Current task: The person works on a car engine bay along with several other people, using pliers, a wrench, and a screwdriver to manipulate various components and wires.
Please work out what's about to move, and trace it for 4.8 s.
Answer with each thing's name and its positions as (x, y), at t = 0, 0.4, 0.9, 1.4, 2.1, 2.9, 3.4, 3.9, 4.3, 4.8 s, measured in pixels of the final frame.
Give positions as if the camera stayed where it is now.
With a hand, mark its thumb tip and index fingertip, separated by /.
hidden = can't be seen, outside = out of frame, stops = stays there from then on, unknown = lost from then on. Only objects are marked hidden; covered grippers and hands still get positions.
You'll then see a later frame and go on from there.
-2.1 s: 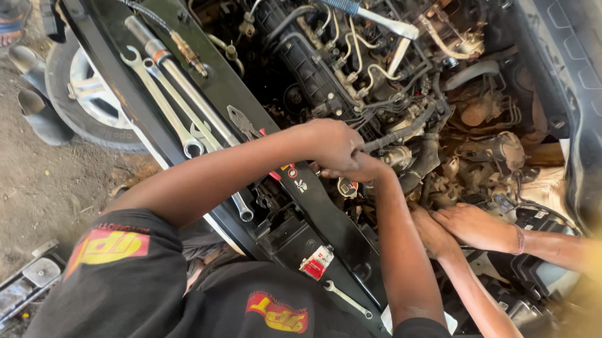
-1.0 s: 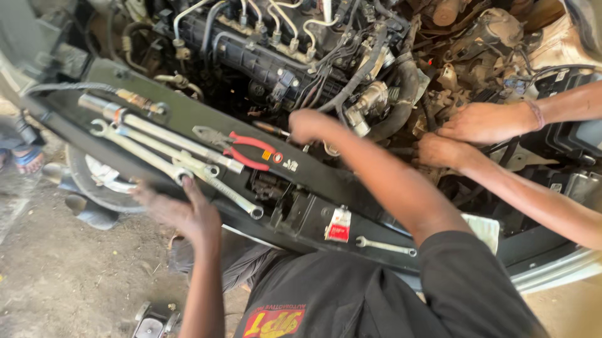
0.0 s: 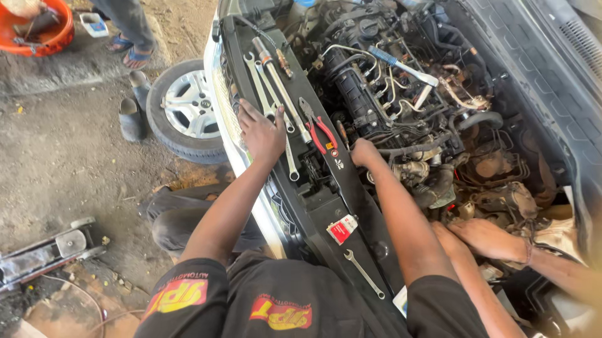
screwdriver with worn orange-black handle: (344, 137) (355, 142) (373, 156) (374, 155) (381, 134) hidden hidden (367, 151) (377, 151) (389, 151)
left hand: (280, 110)/(239, 103) (283, 112)/(240, 101) (296, 107)/(255, 93) (304, 112)/(263, 93) (317, 96)/(272, 81) outside outside (324, 166)/(320, 140) (334, 181)/(302, 152) (330, 181)/(303, 149)
right hand: (347, 155)/(353, 151) (353, 157)/(351, 156) (366, 165)/(363, 163) (365, 172)/(363, 169) (376, 152)/(377, 147) (373, 159)/(370, 157) (373, 149)/(372, 142) (369, 165)/(368, 162) (385, 166)/(385, 165) (384, 168)/(383, 168)

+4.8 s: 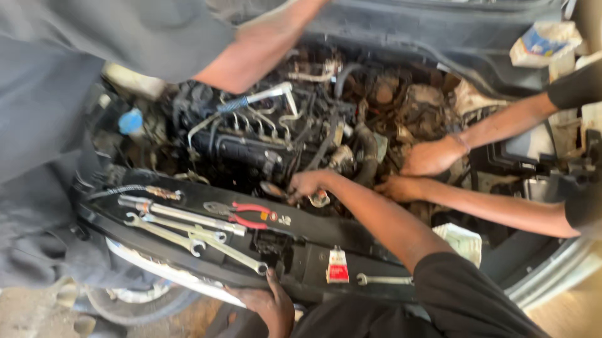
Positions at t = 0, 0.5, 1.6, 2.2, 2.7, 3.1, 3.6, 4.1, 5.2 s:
screwdriver with worn orange-black handle: (277, 192) hidden (277, 209) (264, 207) (268, 206) (283, 208) (264, 199) (266, 225) (256, 205)
left hand: (272, 272)/(228, 288) (272, 279)/(229, 297) (271, 284)/(229, 300) (270, 285)/(227, 297) (269, 284)/(226, 300) (272, 284)/(228, 299) (269, 291)/(231, 305) (262, 290)/(223, 311) (262, 292)/(222, 313)
right hand: (291, 205)/(292, 202) (290, 203)/(289, 200) (291, 218)/(287, 213) (294, 213)/(296, 213) (289, 213)/(288, 210) (292, 219)/(290, 216) (286, 214)/(284, 209) (289, 217)/(291, 220) (279, 223)/(276, 219)

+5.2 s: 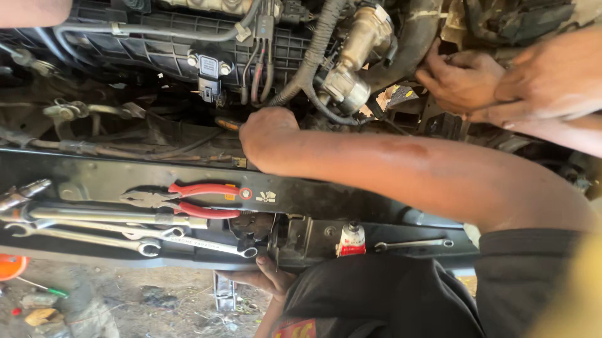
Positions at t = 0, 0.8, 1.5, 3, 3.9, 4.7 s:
screwdriver with worn orange-black handle: (231, 125) (256, 128) (237, 140) (256, 127) (251, 126) (255, 135)
left hand: (252, 259)/(204, 272) (315, 238)/(295, 198) (255, 131)/(223, 138) (276, 139)/(233, 135) (252, 143)/(214, 127) (252, 152)/(210, 139)
right hand: (270, 154)/(265, 144) (274, 151)/(271, 141) (280, 155)/(282, 145) (278, 149)/(278, 142) (274, 150)/(247, 142) (272, 158)/(257, 156)

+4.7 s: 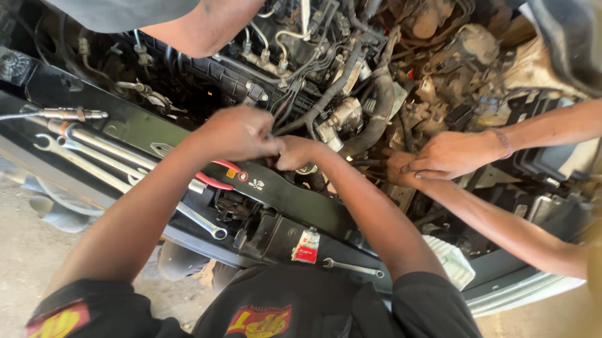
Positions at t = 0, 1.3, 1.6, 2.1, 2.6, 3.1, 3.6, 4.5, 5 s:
screwdriver with worn orange-black handle: (274, 144) (253, 138) (272, 147) (266, 155) (251, 152) (253, 138) (275, 147) (260, 140) (253, 136)
left hand: (272, 146)/(246, 133) (245, 137)/(232, 131) (269, 145)/(243, 134) (257, 153)/(243, 143) (232, 140)/(240, 144) (235, 129)/(228, 121) (281, 162)/(256, 145) (287, 151)/(265, 131) (239, 131)/(221, 123)
right hand: (279, 168)/(267, 165) (281, 164)/(273, 165) (281, 171)/(274, 169) (284, 172)/(278, 171) (277, 171)/(280, 168) (286, 163)/(280, 161) (285, 160)/(276, 154) (283, 168)/(276, 166) (283, 160)/(277, 162)

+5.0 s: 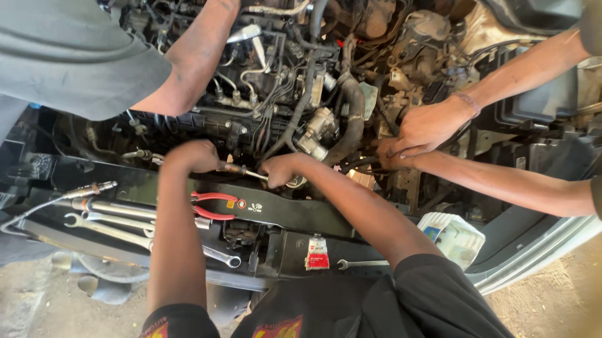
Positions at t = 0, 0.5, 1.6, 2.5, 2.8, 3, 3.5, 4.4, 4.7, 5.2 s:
screwdriver with worn orange-black handle: (242, 170) (236, 168) (253, 164) (251, 164) (232, 172) (237, 169) (236, 179) (235, 190) (232, 182) (229, 175)
left hand: (227, 169)/(210, 167) (221, 167)/(216, 169) (256, 166)/(238, 162) (248, 155)/(228, 158) (224, 167)/(222, 171) (227, 168)/(223, 168) (231, 172)/(230, 174) (222, 187)/(221, 182) (220, 182)/(220, 180) (211, 179)/(208, 174)
right hand: (275, 184)/(271, 187) (271, 182)/(268, 184) (273, 183)/(269, 183) (273, 180)/(276, 179) (259, 183)/(262, 183) (261, 176)/(257, 176) (259, 180)/(251, 179) (258, 195)/(254, 195) (275, 198)/(266, 198) (264, 191)/(257, 188)

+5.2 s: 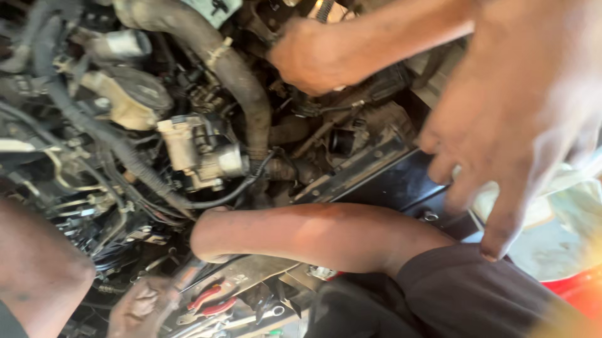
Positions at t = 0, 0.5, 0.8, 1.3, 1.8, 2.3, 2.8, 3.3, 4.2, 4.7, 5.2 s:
screwdriver with worn orange-black handle: (188, 274) (182, 276) (201, 267) (192, 286) (186, 267) (185, 273) (173, 298) (175, 285) (180, 257) (194, 256) (189, 249)
left hand: (176, 297)/(173, 288) (171, 286)/(175, 275) (189, 280)/(188, 270) (193, 283)/(189, 277) (190, 260)/(184, 251) (178, 287)/(177, 283) (174, 267)/(169, 262) (186, 256)/(182, 252) (158, 294)/(150, 287) (189, 267)/(183, 265) (173, 263)/(165, 256)
right hand: (232, 254)/(227, 249) (222, 256)/(214, 253) (219, 259)/(212, 258) (221, 260)/(215, 259) (227, 256)/(225, 256) (229, 258)/(230, 257) (219, 250)/(220, 248) (217, 246)/(220, 242) (222, 242)/(217, 235) (223, 246)/(221, 243) (214, 241)/(203, 229)

